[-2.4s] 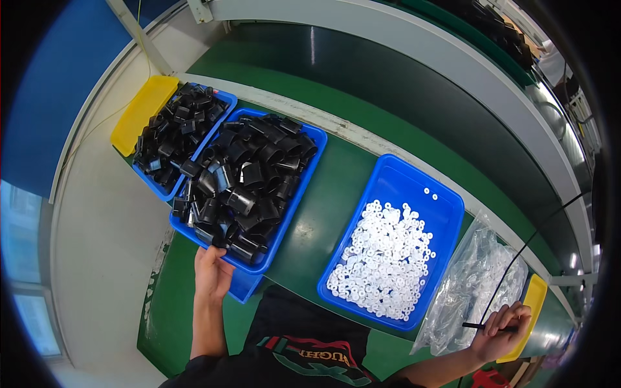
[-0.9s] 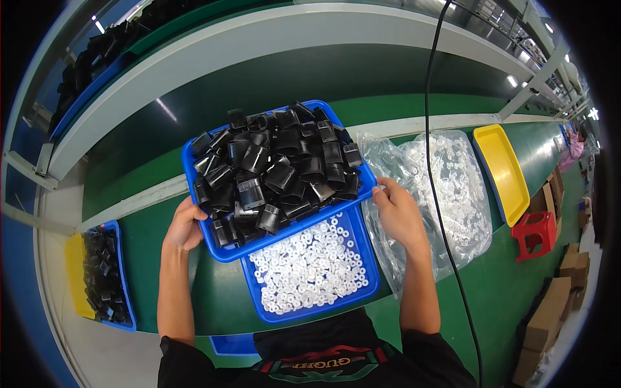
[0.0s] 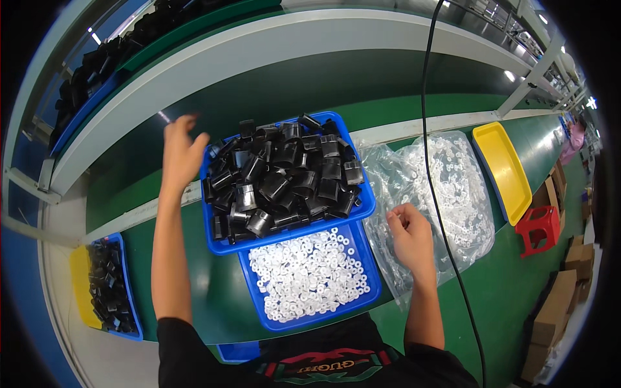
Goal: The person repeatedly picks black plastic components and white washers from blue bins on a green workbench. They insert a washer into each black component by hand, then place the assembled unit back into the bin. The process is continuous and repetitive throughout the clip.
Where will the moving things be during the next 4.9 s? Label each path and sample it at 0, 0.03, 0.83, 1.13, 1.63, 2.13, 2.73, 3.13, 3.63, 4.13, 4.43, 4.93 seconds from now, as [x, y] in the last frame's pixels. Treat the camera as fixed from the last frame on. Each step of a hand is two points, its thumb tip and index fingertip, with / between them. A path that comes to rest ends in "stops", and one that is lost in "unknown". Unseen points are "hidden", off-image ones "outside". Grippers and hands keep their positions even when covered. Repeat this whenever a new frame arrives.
black oval plastic housing: hidden hidden [229, 196] [271, 281] [292, 282] [295, 285] [299, 283] [295, 286] [294, 283] [299, 284] [293, 295] [292, 296]
white plastic washer: hidden hidden hidden hidden [305, 286] [293, 284] hidden hidden hidden hidden hidden hidden
left hand: [203, 142]/[196, 121] [212, 125]/[203, 104] [224, 196]/[211, 171] [287, 299]/[280, 266] [300, 294]/[297, 269] [299, 303]/[294, 269] [231, 284]/[258, 266] [245, 282]/[259, 275] [256, 282]/[272, 268] [255, 277]/[274, 268] [290, 303]/[305, 267] [303, 305]/[302, 292]
right hand: [388, 214]/[391, 217] [392, 215]/[394, 218] [330, 265]/[334, 262] [335, 260]/[333, 253] [316, 291]/[309, 280] [305, 298]/[299, 274] [309, 297]/[304, 278] [303, 299]/[300, 277] [303, 299]/[298, 280] [309, 295]/[302, 278] [303, 306]/[296, 287] [390, 273]/[358, 320]

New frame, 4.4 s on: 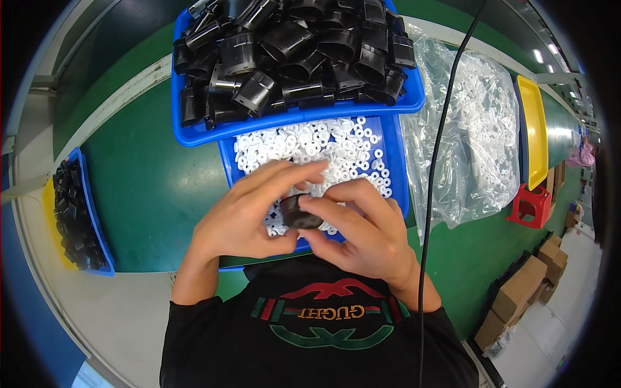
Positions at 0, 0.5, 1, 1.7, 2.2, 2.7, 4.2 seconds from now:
thin black rod tool: hidden [315, 229] [279, 218] hidden hidden [327, 220] [391, 191]
black oval plastic housing: [301, 211] [296, 210] [296, 209] [307, 207] [316, 205] [328, 207] [134, 93]
left hand: [293, 221]/[324, 169] [311, 225]/[312, 205] [312, 226]/[307, 200] [302, 210]/[292, 194] [338, 218]/[333, 199] [350, 223]/[347, 196] [141, 95]/[130, 81]
right hand: [313, 227]/[310, 200] [512, 221]/[428, 281] [383, 207]/[362, 252] [335, 242]/[311, 255] [543, 224]/[435, 271] [516, 236]/[416, 263] [332, 182]/[334, 168]

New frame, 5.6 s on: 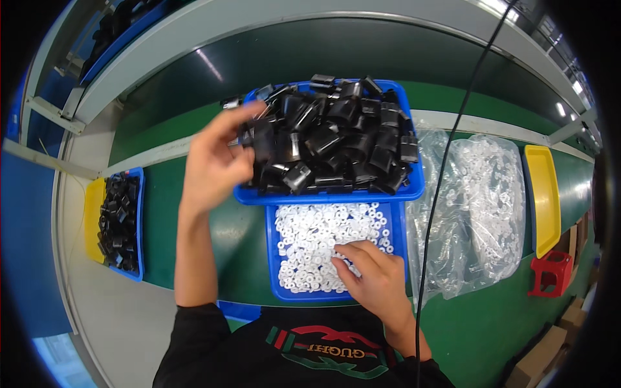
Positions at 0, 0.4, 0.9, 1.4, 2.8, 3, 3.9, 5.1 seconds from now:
thin black rod tool: hidden hidden hidden [414, 264] [413, 248] hidden hidden [309, 256]
black oval plastic housing: [260, 141] [315, 256] [317, 266] [293, 254] [303, 243] [304, 243] [318, 260] [321, 269]
white plastic washer: hidden hidden hidden hidden hidden [336, 252] [322, 257] hidden
left hand: [251, 154]/[260, 104] [311, 271]/[308, 236] [313, 282]/[310, 254] [299, 261]/[300, 241] [304, 252]/[316, 230] [308, 254]/[318, 230] [319, 277]/[332, 219] [323, 282]/[331, 257]
right hand: [336, 260]/[342, 251] [322, 299]/[345, 268] [313, 284]/[324, 252] [349, 255]/[357, 246] [350, 250]/[349, 234] [336, 264]/[338, 244] [326, 277]/[328, 245] [313, 299]/[345, 302]

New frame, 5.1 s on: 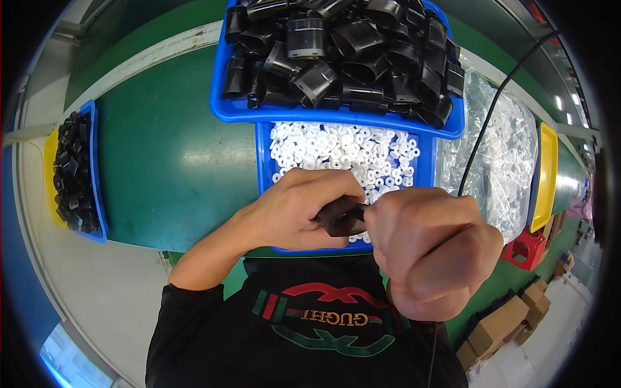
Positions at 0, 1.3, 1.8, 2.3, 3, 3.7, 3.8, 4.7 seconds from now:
thin black rod tool: [357, 212] [355, 224] [335, 226] [342, 228] [339, 218] hidden hidden hidden
black oval plastic housing: [341, 216] [337, 223] [329, 218] [333, 226] [325, 210] [343, 253] [351, 257] [359, 228]
left hand: [341, 233]/[356, 200] [346, 234]/[352, 211] [339, 229]/[345, 205] [341, 238]/[345, 211] [328, 221]/[331, 195] [368, 266]/[374, 189] [367, 269]/[376, 178] [307, 247]/[309, 181]
right hand: [368, 285]/[416, 290] [372, 281]/[408, 300] [350, 273]/[388, 289] [353, 302]/[410, 316] [356, 267]/[390, 275] [348, 270]/[357, 231] [357, 273]/[371, 240] [361, 239]/[373, 211]

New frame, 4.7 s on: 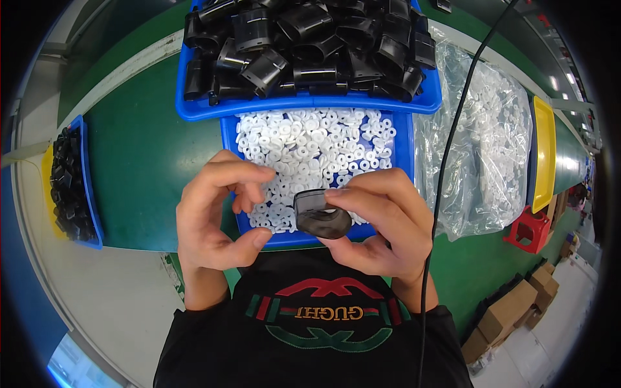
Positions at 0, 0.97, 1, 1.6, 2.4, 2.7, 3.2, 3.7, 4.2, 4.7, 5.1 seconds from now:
thin black rod tool: hidden hidden hidden hidden [361, 236] [334, 225] [342, 235] [334, 233] [440, 266] hidden hidden
black oval plastic housing: [322, 214] [317, 217] [316, 217] [314, 235] [327, 226] [334, 223] [341, 224] [341, 223] [301, 216] [310, 184] [299, 168]
left hand: [270, 238]/[263, 169] [259, 210]/[273, 191] [260, 211]/[275, 193] [323, 261]/[347, 179] [341, 244]/[352, 213] [342, 243]/[356, 211] [345, 250]/[362, 213] [355, 246]/[361, 211] [318, 224]/[318, 212] [306, 209]/[309, 164] [295, 195]/[301, 149]
right hand: [330, 227]/[331, 195] [326, 224]/[325, 197] [325, 224]/[325, 197] [326, 241]/[322, 211] [438, 343]/[456, 324] [365, 318]/[409, 314] [352, 356]/[407, 343] [390, 311]/[409, 306] [527, 364]/[506, 360] [421, 226]/[414, 216] [373, 167]/[377, 154]

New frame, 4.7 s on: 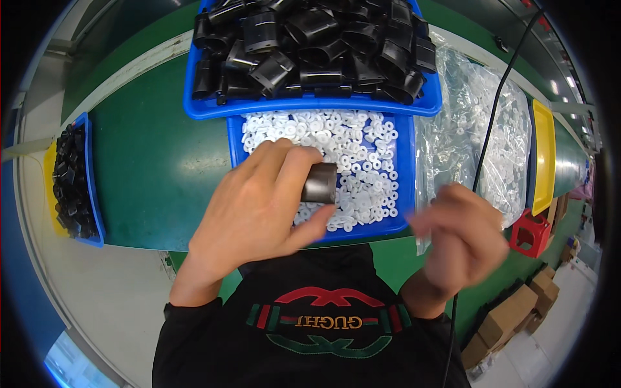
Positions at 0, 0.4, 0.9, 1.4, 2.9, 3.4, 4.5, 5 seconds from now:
black oval plastic housing: [316, 183] [305, 168] [300, 198] [319, 234] [329, 235] [334, 219] [351, 272] [337, 224]
left hand: [311, 208]/[316, 164] [301, 195]/[309, 149] [301, 239]/[308, 168] [297, 275]/[332, 205] [281, 204]/[262, 192] [279, 205]/[280, 191] [285, 209]/[289, 196] [286, 210]/[300, 196]
right hand: [424, 225]/[418, 214] [377, 170]/[381, 158] [371, 185]/[373, 164] [330, 255]/[328, 203] [335, 244]/[342, 213] [340, 232]/[345, 196] [347, 261]/[358, 238] [335, 230]/[342, 194]

